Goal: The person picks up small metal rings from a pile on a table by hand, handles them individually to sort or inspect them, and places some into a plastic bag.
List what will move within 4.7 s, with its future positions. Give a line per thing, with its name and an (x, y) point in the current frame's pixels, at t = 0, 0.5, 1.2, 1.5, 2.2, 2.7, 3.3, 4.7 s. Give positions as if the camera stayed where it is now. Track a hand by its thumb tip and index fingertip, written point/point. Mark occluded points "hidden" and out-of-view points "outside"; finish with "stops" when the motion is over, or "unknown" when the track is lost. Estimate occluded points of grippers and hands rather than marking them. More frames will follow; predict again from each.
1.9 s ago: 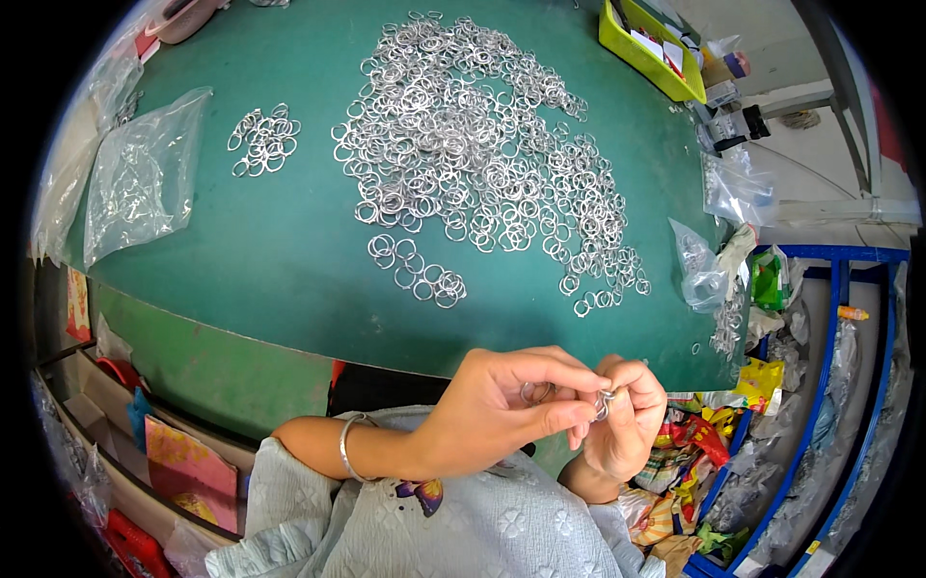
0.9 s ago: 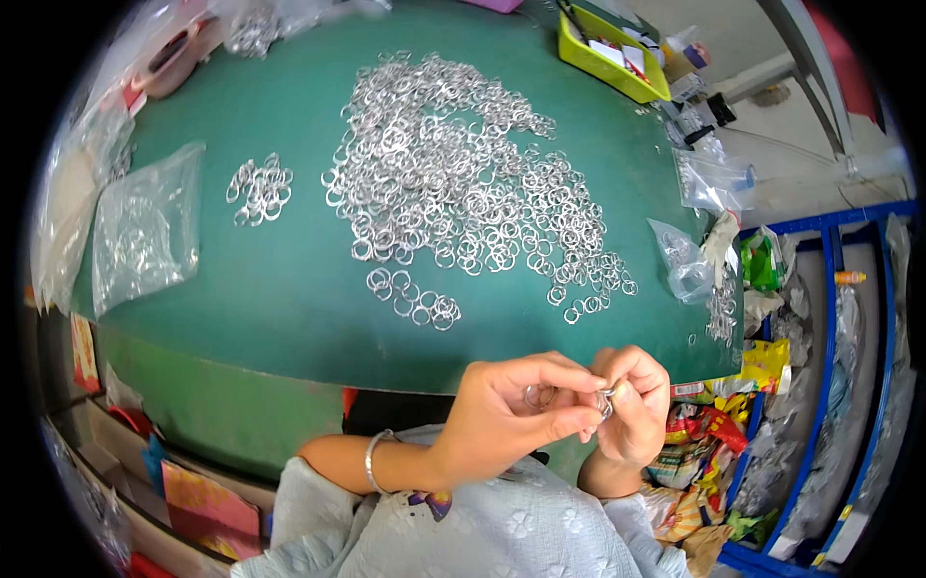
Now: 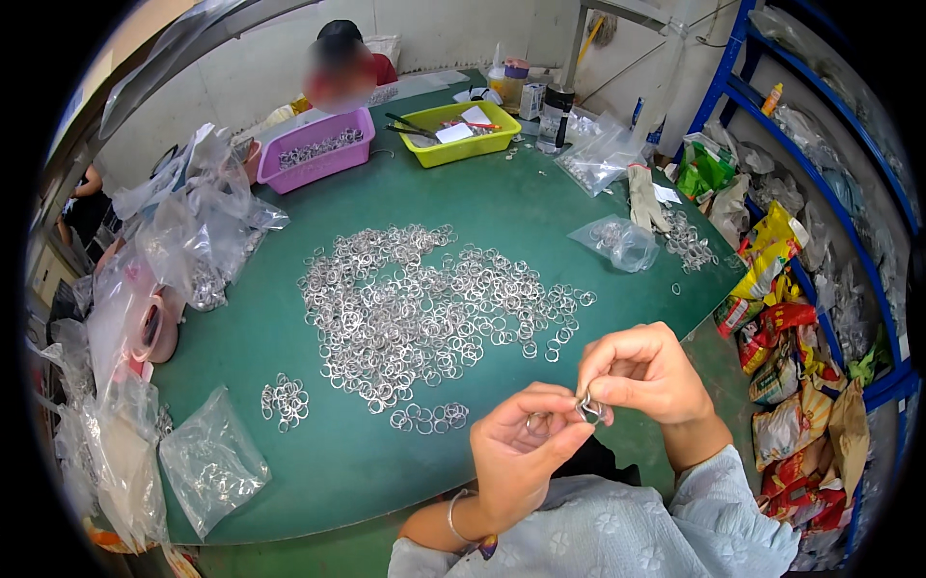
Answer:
silver metal ring: (589, 409) (592, 414) (545, 394) (537, 398) (569, 370) (577, 387) (575, 389) (635, 278)
small bunch of silver rings: (537, 423) (540, 425) (525, 414) (523, 421) (524, 400) (529, 391) hidden (506, 408)
left hand: (586, 432)/(574, 404) (580, 428)/(576, 400) (543, 401)/(546, 393) (509, 395)/(533, 395) (520, 388)/(526, 351) (541, 388)/(509, 327) (561, 398)/(516, 323) (514, 408)/(506, 377)
right hand: (593, 388)/(582, 387) (596, 393)/(589, 392) (556, 391)/(552, 386) (551, 394)/(542, 387) (572, 362)/(570, 357) (578, 372)/(566, 362) (560, 390)/(556, 377) (637, 262)/(629, 263)

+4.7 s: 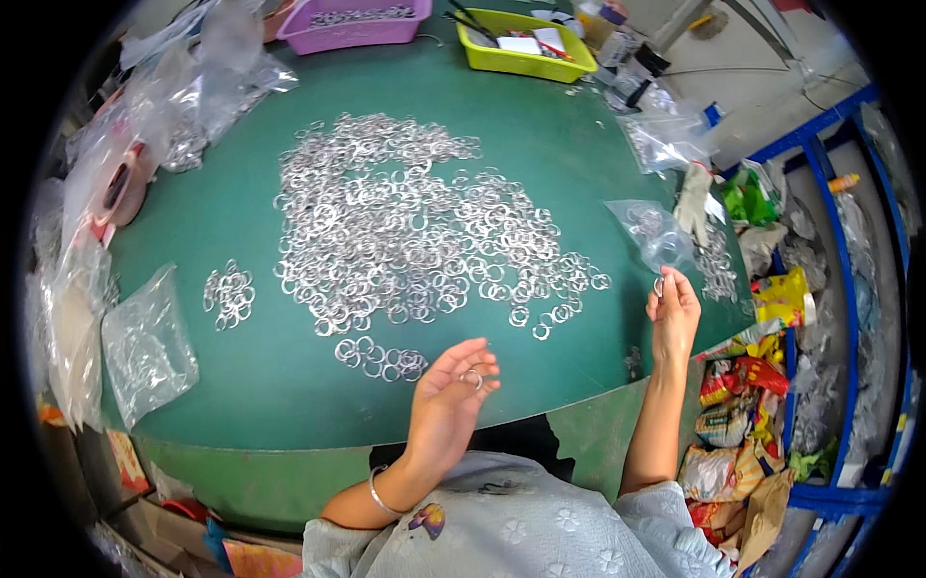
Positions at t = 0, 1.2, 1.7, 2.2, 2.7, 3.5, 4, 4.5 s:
small bunch of silver rings: (472, 379) (467, 385) (472, 392) (476, 399) (480, 406) (490, 386) (500, 396) (514, 402)
silver metal ring: hidden hidden hidden hidden hidden (532, 377) (546, 387) (565, 392)
left hand: (481, 383)/(484, 342) (469, 373)/(477, 330) (219, 306)/(221, 278) (257, 318)/(250, 291) (490, 388)/(509, 378) (525, 388)/(528, 366) (536, 404)/(543, 377) (553, 407)/(562, 382)
right hand: (670, 272)/(661, 268) (487, 366)/(488, 358) (518, 342)/(518, 340) (521, 356)/(519, 350) (551, 348)/(553, 336) (538, 376)/(539, 366) (550, 382)/(553, 378) (579, 387)/(567, 387)

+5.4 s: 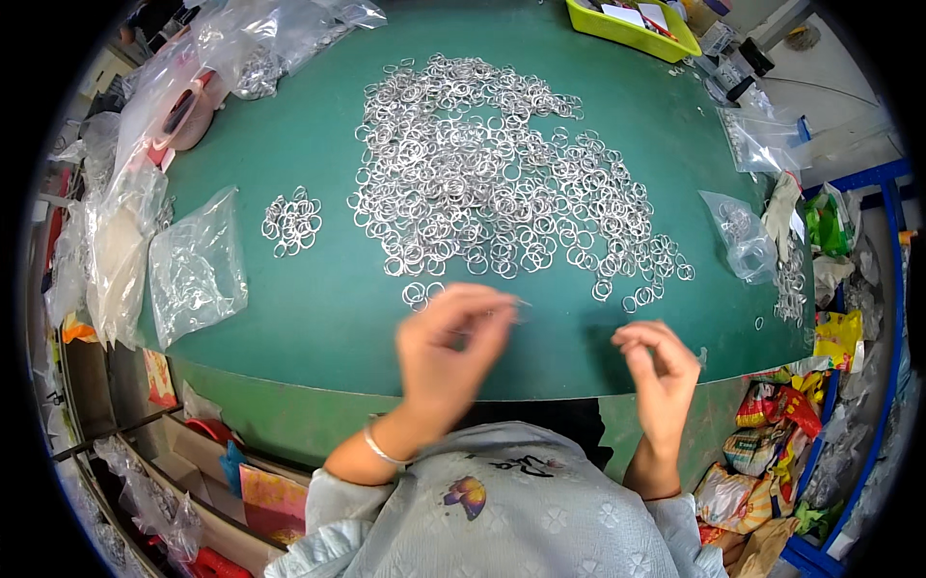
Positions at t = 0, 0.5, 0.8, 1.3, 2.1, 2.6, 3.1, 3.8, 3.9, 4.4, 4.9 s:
small bunch of silver rings: (591, 380) (594, 380) (595, 392) (603, 409) (603, 422) (609, 435) (598, 443) hidden hidden hidden hidden
silver metal ring: (649, 380) (654, 381) (655, 397) (657, 420) (655, 430) (660, 451) (648, 457) (641, 477) (641, 478) (639, 483) (644, 492)
left hand: (498, 315)/(504, 303) (636, 397)/(660, 358) (631, 414)/(658, 380) (638, 431)/(667, 396) (632, 445)/(667, 409) (641, 458)/(665, 439) (629, 461)/(652, 451) (623, 474)/(643, 462) (623, 475)/(642, 463) (620, 480)/(639, 467) (621, 486)/(639, 475)
right hand: (624, 346)/(623, 332) (668, 378)/(644, 383) (673, 391)/(645, 403) (676, 408)/(650, 426) (678, 416)/(646, 437) (688, 417)/(658, 437) (676, 420)/(653, 452) (669, 444)/(649, 476) (671, 447)/(651, 478) (665, 455)/(653, 486) (661, 487)/(649, 490)

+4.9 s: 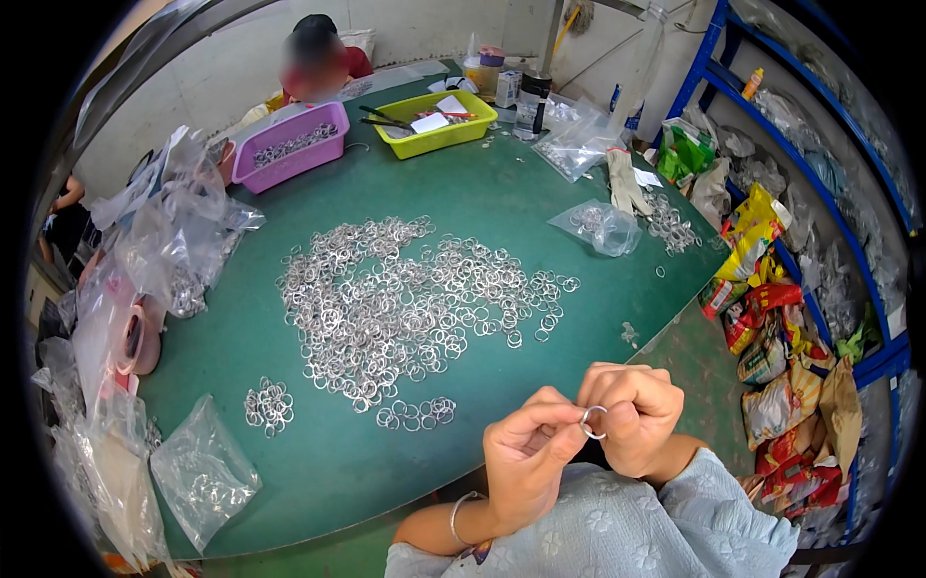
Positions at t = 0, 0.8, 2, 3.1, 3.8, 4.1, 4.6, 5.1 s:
silver metal ring: (595, 422) (587, 424) (609, 396) (628, 374) (625, 373) (623, 377) (620, 376) (614, 371)
left hand: (580, 431)/(583, 414) (579, 430)/(580, 414) (602, 402)/(604, 389) (621, 391)/(621, 360) (625, 394)/(620, 356) (621, 397)/(619, 357) (613, 397)/(613, 358) (608, 385)/(612, 355)
right hand: (591, 405)/(602, 421) (590, 402)/(596, 422) (626, 397)/(608, 398) (632, 349)/(641, 386) (632, 350)/(635, 388) (630, 353)/(623, 380) stops

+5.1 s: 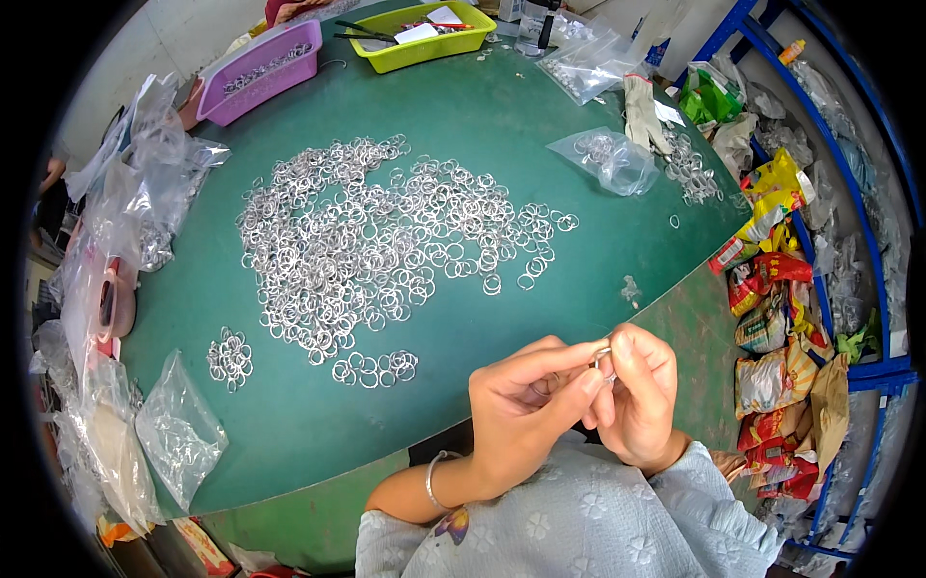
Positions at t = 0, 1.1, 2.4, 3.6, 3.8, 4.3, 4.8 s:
silver metal ring: (603, 361) (604, 370) (461, 229) (362, 13) (367, 12) stops
left hand: (593, 378)/(604, 339) (583, 390)/(601, 353) (421, 259)/(423, 243) (441, 278)/(437, 255) stops
right hand: (626, 335)/(605, 378) (630, 349)/(593, 377) (464, 227)/(459, 236) (361, 15)/(367, 16) (367, 17)/(372, 19) stops

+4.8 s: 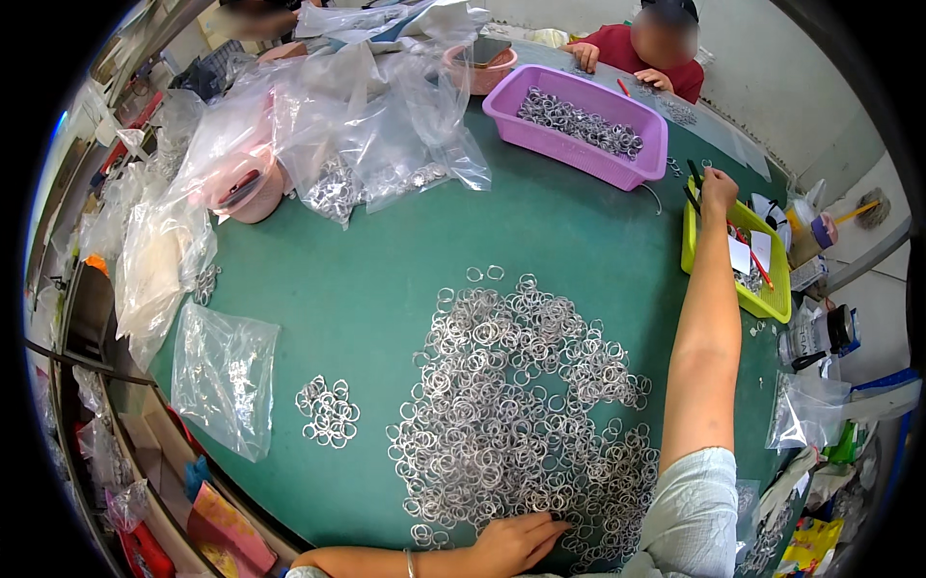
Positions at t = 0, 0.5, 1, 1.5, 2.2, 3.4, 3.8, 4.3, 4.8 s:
silver metal ring: (708, 165) (698, 148) (699, 147) hidden hidden hidden hidden hidden hidden
silver metal ring: hidden hidden hidden hidden hidden (595, 540) (582, 563) outside outside
left hand: (558, 537)/(574, 523) (555, 538)/(573, 524) (557, 539)/(575, 524) (557, 540)/(574, 524) (560, 520)/(571, 516) (578, 550)/(592, 533) (572, 572)/(588, 554) outside/(588, 569) outside/(588, 571)
right hand: (710, 167)/(709, 169) (698, 152)/(702, 156) (700, 150)/(700, 155) (709, 144)/(710, 147) (634, 480)/(648, 452) (606, 543)/(597, 533) (587, 574)/(590, 572) outside/(590, 573) outside/(580, 577)

